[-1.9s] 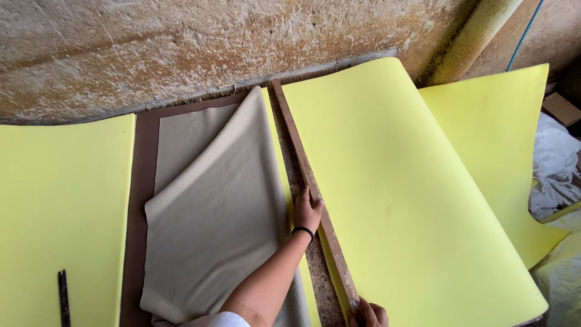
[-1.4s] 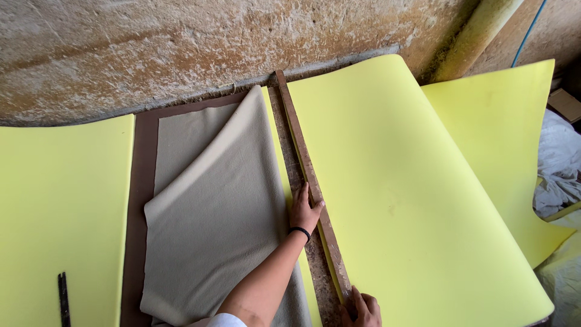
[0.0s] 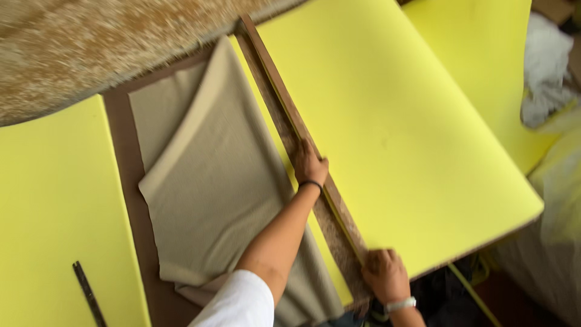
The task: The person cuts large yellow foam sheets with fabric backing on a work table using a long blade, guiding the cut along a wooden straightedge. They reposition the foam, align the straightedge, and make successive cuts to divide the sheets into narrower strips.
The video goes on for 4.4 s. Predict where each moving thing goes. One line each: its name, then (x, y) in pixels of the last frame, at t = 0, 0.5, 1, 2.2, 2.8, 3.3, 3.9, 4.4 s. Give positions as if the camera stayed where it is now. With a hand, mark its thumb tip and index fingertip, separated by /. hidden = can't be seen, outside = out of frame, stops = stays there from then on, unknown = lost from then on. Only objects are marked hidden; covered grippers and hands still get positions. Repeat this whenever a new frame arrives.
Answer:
long wooden straightedge: (327, 182) (323, 157) (305, 144) stops
long metal blade: (91, 298) (91, 298) (91, 298) (246, 154) (294, 71) (267, 55) (269, 63) (266, 60)
left hand: (326, 156)/(303, 135) (300, 183)/(291, 166) (194, 262)/(178, 253) (277, 190)/(278, 188) (294, 122)/(274, 80) (295, 126)/(275, 97) (295, 128)/(275, 100) (294, 128)/(277, 104)
right hand: (367, 268)/(373, 256) (359, 246)/(370, 226) (290, 242)/(290, 227) (285, 195)/(285, 188) (308, 112)/(313, 103) (279, 81)/(276, 66) (277, 84)/(274, 70) (278, 89)/(274, 76)

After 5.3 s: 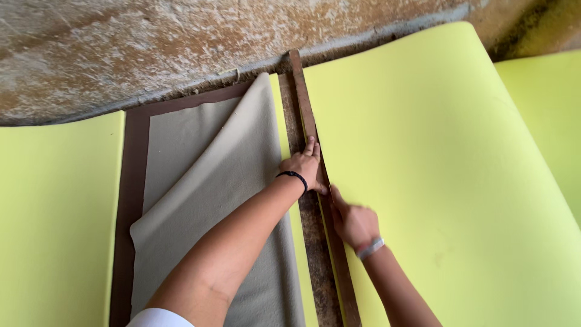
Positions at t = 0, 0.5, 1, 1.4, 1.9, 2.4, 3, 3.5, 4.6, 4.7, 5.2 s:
long wooden straightedge: (334, 236) (334, 236) (334, 236) (334, 236) (334, 236) (334, 236) (334, 236) (479, 270) (448, 219) stops
long metal blade: (329, 182) (341, 238) (342, 237) (370, 318) outside outside outside outside (324, 287) (311, 292) (281, 323)
long narrow yellow foam strip: hidden hidden hidden hidden hidden hidden hidden (339, 225) outside outside outside
left hand: (325, 196)/(314, 142) (326, 192)/(316, 140) (341, 260)/(333, 201) (350, 282)/(346, 219) outside/(350, 265) outside/(349, 264) outside outside/(350, 308) outside outside outside
right hand: (333, 202)/(331, 179) (347, 262)/(343, 233) (349, 279)/(350, 253) outside outside outside outside outside outside outside outside

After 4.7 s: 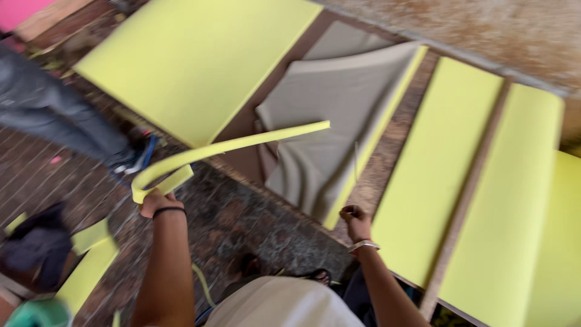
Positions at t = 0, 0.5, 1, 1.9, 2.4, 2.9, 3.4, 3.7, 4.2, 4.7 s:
long wooden straightedge: (472, 186) (472, 186) (472, 186) (492, 183) (509, 184) (510, 183) (466, 291) stops
long metal blade: (356, 180) (321, 187) (439, 233) (462, 238) (464, 255) (469, 261) (415, 200) (402, 193) (395, 215) (413, 287)
large yellow foam sheet: (468, 186) (468, 186) (468, 186) (472, 189) (459, 184) (462, 185) (463, 174) (450, 193) (450, 193) (450, 219)
long narrow yellow foam strip: (197, 153) outside hidden hidden hidden hidden hidden hidden hidden hidden
left hand: (154, 189)/(146, 188) (4, 246)/outside (280, 177)/(282, 170) (407, 161)/(396, 166) (376, 157)/(366, 149) (372, 160)/(365, 155) (359, 172)/(361, 161) (339, 211)/(340, 202) (328, 249)/(330, 248) (329, 258)/(326, 258)
right hand: (340, 209)/(341, 208) (314, 218)/(313, 215) (414, 256)/(423, 255) (448, 261)/(464, 264) (448, 272)/(467, 278) (454, 277)/(472, 282) (403, 225)/(419, 216) (387, 218)/(408, 207) (378, 240)/(382, 245) (383, 289)/(375, 300)

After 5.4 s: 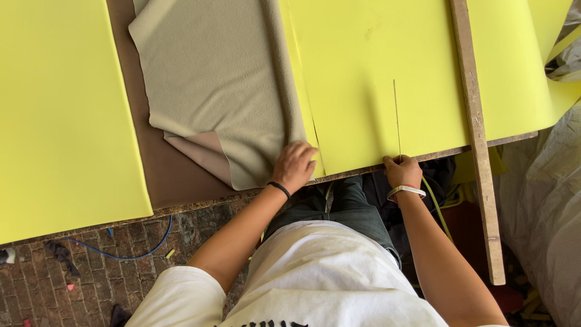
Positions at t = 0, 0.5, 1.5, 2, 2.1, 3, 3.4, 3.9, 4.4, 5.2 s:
long metal blade: (398, 125) (351, 134) (325, 175) (322, 167) (321, 161) (323, 180) (322, 177) (346, 240) (396, 200) (359, 164)
large yellow foam sheet: (413, 45) (413, 69) stops
small yellow foam offcut: hidden hidden hidden hidden hidden hidden hidden (337, 203) (373, 149) (371, 151)
left hand: (316, 161)/(316, 150) (316, 163)/(314, 138) (313, 161)/(310, 134) (313, 162)/(311, 136) (312, 162)/(310, 136) (311, 165)/(309, 139) (312, 164)/(310, 138) (314, 162)/(312, 136) (316, 161)/(314, 138) (315, 154)/(315, 140)
right hand: (387, 158)/(389, 168) (351, 180)/(353, 166) (329, 210)/(330, 190) (328, 206)/(329, 188) (329, 206)/(329, 188) (330, 222)/(333, 202) (332, 223)/(333, 204) (351, 280)/(356, 259) (373, 241)/(379, 234) (354, 204)/(344, 200)

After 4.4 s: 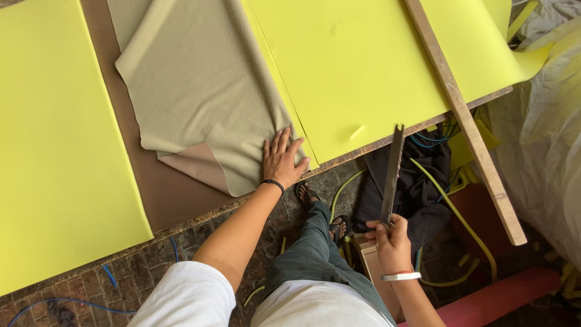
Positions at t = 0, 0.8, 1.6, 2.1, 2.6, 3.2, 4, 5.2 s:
long metal blade: (392, 180) (348, 151) (333, 172) (325, 169) (338, 176) (354, 181) (361, 180) (321, 170)
left hand: (307, 159)/(301, 138) (305, 151)/(302, 139) (306, 156)/(305, 141) (307, 155)/(304, 141) (321, 150)/(323, 152) (346, 168)/(346, 171) (310, 153)/(313, 150) (303, 160)/(302, 141)
right hand: (379, 226)/(384, 218) (351, 192)/(342, 190) (341, 198)/(335, 197) (333, 202)/(332, 190) (354, 210)/(349, 199) (367, 219)/(361, 207) (357, 220)/(359, 209) (328, 191)/(323, 173)

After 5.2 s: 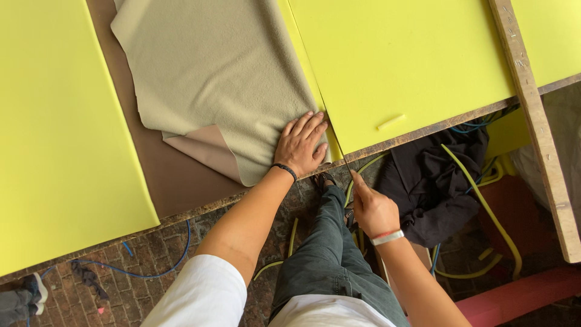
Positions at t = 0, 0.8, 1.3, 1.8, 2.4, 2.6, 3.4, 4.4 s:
long metal blade: (344, 157) (340, 156) (351, 157) (341, 161) (336, 147) (342, 163) (361, 204) (410, 121)
left hand: (324, 143)/(324, 122) (322, 146)/(322, 124) (322, 146)/(327, 132) (322, 146)/(324, 130) (321, 147)/(323, 133) (320, 147)/(323, 134) (321, 147)/(325, 133) (345, 180)/(341, 178)
right hand: (350, 182)/(347, 161) (355, 195)/(352, 174) (353, 199)/(362, 200) (350, 196)/(349, 176) (352, 184)/(348, 169) (353, 186)/(348, 170) (375, 243)/(374, 223) (403, 159)/(411, 154)

